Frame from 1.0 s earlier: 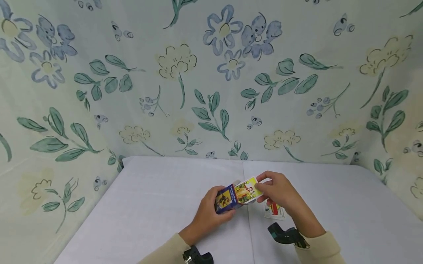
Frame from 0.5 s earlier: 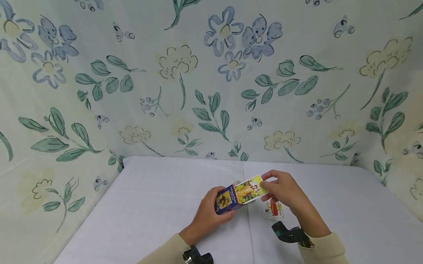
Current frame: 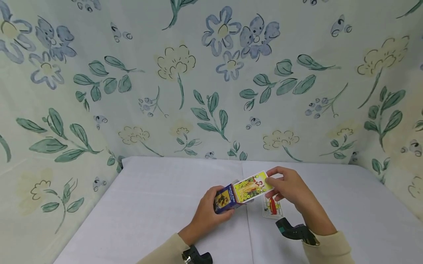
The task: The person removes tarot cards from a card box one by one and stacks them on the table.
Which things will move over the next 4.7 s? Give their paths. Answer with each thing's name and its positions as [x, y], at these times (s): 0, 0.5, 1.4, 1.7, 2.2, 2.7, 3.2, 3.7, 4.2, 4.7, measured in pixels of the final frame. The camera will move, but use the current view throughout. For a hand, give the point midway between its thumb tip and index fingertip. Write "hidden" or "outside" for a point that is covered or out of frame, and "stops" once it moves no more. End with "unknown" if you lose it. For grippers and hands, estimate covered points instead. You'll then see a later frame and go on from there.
yellow tarot card with woman in garden: [253, 187] [257, 185] [261, 183] [266, 182] [268, 181] [269, 180] [270, 180] [271, 182] [272, 184] [274, 186]
right hand: [270, 178] [276, 175] [279, 175] [281, 175] [283, 176] stops

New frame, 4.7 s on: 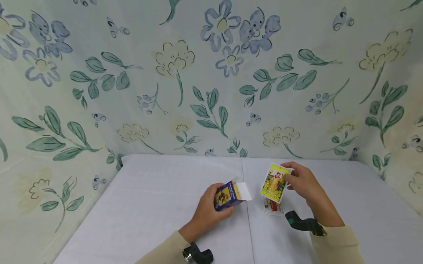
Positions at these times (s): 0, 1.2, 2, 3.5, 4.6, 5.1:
yellow tarot card with woman in garden: [275, 183] [274, 187] [275, 191] [274, 199] stops
right hand: [285, 172] [286, 176] [286, 182] [285, 192] stops

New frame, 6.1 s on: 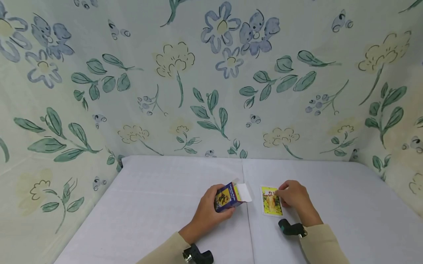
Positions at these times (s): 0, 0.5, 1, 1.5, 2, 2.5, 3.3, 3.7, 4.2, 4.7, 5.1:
right hand: [284, 194] [285, 192] [284, 187] [278, 180] [267, 181] [251, 186] [246, 191] stops

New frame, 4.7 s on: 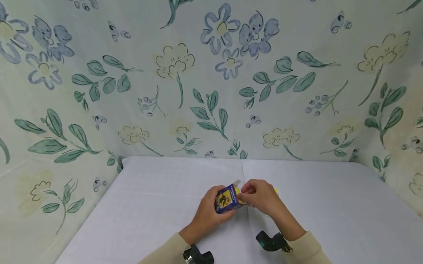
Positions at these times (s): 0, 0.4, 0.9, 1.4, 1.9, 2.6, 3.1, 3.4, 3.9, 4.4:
tarot card with red-cloaked figure and staves: [239, 194] [240, 195] [242, 194] [242, 192] [245, 191] [249, 189] [253, 187] [255, 186] [259, 183] [264, 181]
right hand: [244, 195] [245, 195] [248, 192] [252, 190] [257, 186] [264, 182] [270, 178] [272, 177] [279, 174] [282, 172]

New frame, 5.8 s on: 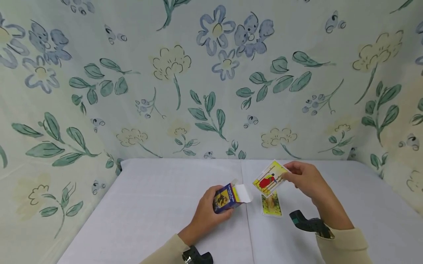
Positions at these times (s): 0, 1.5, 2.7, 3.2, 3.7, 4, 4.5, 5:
tarot card with red-cloaked figure and staves: [272, 178] [275, 189] [274, 193] [272, 196] [272, 198] stops
right hand: [285, 172] [287, 175] [287, 184] [284, 187] [283, 190] [284, 191] stops

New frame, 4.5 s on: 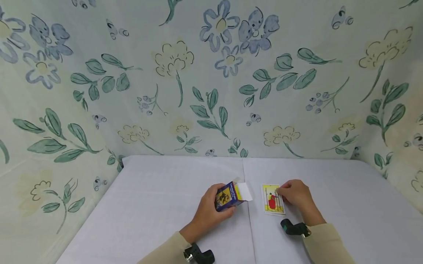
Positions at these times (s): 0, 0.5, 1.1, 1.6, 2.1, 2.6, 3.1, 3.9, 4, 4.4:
right hand: [286, 193] [285, 193] [285, 192] [285, 190] [275, 183] [267, 182] [254, 186] [246, 193] stops

